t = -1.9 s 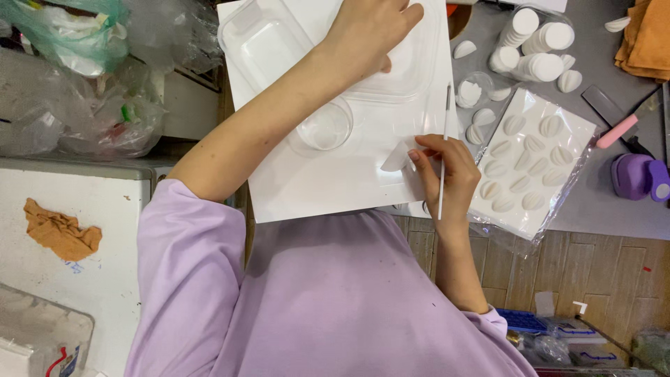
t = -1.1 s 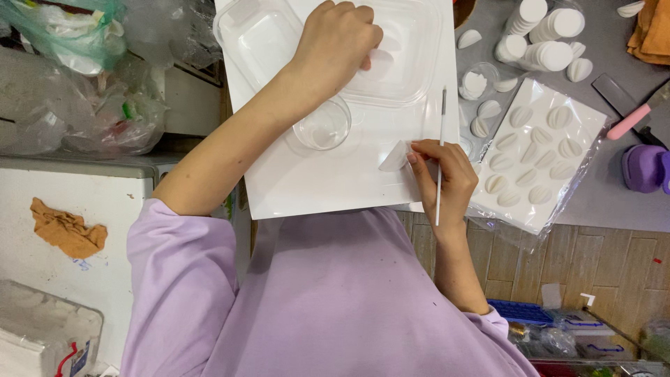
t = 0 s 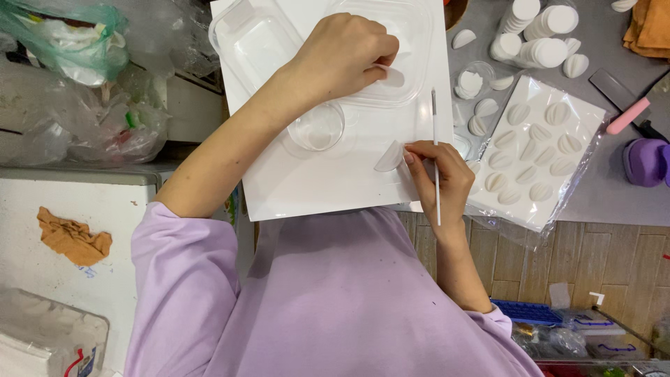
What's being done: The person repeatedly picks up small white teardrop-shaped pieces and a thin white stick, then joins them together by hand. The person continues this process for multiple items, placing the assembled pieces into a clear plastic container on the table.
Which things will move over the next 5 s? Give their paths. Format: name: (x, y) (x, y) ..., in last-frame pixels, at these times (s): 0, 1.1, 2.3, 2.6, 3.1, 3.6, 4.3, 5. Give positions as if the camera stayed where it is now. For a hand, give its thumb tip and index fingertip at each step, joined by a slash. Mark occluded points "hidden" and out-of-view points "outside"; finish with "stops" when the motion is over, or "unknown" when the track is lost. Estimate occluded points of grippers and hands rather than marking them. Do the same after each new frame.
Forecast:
thin white brush: (437, 157) (431, 161) (451, 147) (442, 150) (438, 150) (445, 152) (450, 170) (451, 147)
round white paper piece: (389, 75) (397, 62) (396, 145) (397, 150) (394, 164) (400, 176) (403, 196) (411, 154)
left hand: (382, 73)/(375, 64) (390, 63)/(372, 57) (379, 133)/(407, 103) (380, 138)/(410, 103) (393, 194)/(412, 129) (387, 179)/(405, 154) (387, 182)/(397, 161) (386, 167)/(375, 159)
right hand: (407, 152)/(411, 148) (402, 157)/(407, 150) (428, 142)/(427, 138) (420, 160)/(418, 147) (425, 162)/(423, 157) (427, 169)/(427, 160) (422, 200)/(430, 190) (424, 155)/(433, 148)

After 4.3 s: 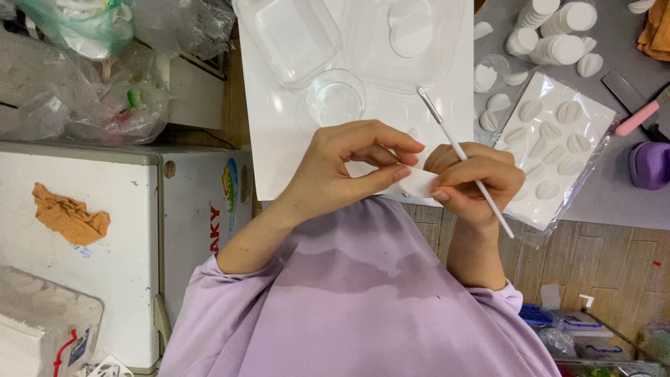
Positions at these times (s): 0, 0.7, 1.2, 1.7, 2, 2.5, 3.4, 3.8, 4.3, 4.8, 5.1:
thin white brush: (465, 161) (466, 139) (458, 146) (448, 172) (424, 162) (392, 71) (497, 176) (437, 135) (451, 208) (488, 222) (478, 215)
folded white paper piece: (414, 135) (414, 135) (414, 135) (414, 135) (414, 135) (414, 135) (414, 135) (418, 166) (421, 190) (431, 200) (423, 194)
round white paper piece: (419, 183) (428, 142) (414, 158) (406, 174) (380, 156) (300, 140) (361, 160) (336, 154) (359, 161) (415, 190) (419, 192)
left hand: (401, 170)/(413, 149) (401, 155)/(389, 146) (408, 187)/(396, 156) (390, 199)/(391, 157) (365, 178)/(370, 146) (273, 156)/(290, 142) (328, 161)/(348, 156) (305, 160)/(328, 147) (334, 167)/(352, 154) (397, 198)/(410, 178) (401, 207)/(409, 183)
right hand: (435, 190)/(442, 180) (438, 146)/(447, 139) (430, 155)/(436, 148) (384, 191)/(408, 181) (380, 180)/(397, 157) (358, 92)/(373, 87) (452, 189)/(451, 153) (412, 161)/(414, 136) (436, 198)/(430, 194) (437, 210)/(443, 212) (428, 209)/(433, 207)

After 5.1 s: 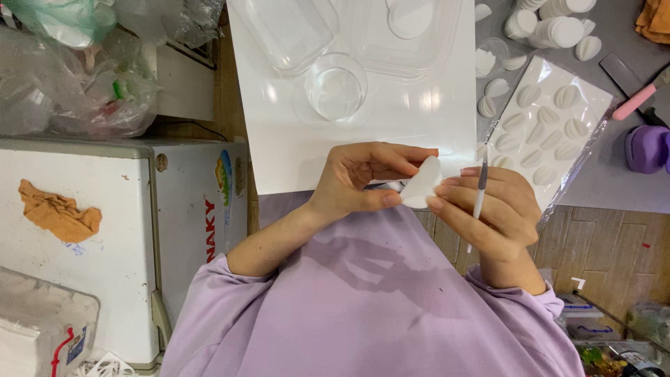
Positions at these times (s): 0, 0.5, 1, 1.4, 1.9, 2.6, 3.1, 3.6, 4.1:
thin white brush: (478, 203) (474, 197) (478, 167) (437, 152) (398, 79) (451, 158) (426, 138) (488, 156) (478, 156)
folded white paper piece: (423, 183) (421, 179) (407, 187) (388, 164) (332, 140) (343, 143) (387, 169) (465, 148) (452, 148)
round white paper piece: (419, 181) (419, 178) (407, 185) (388, 163) (332, 140) (343, 143) (387, 167) (465, 148) (451, 148)
left hand: (401, 197)/(409, 172) (400, 201)/(406, 178) (397, 180)/(401, 175) (382, 167)/(381, 156) (325, 146)/(316, 123) (329, 148)/(341, 123) (372, 164)/(388, 142) (391, 10)/(390, 13) (379, 18)/(383, 25)
right hand: (428, 199)/(433, 197) (426, 195)/(432, 193) (420, 207)/(436, 181) (404, 168)/(406, 152) (361, 93)/(360, 78) (423, 150)/(420, 141) (399, 156)/(401, 128) (473, 150)/(478, 149) (459, 150)/(467, 146)

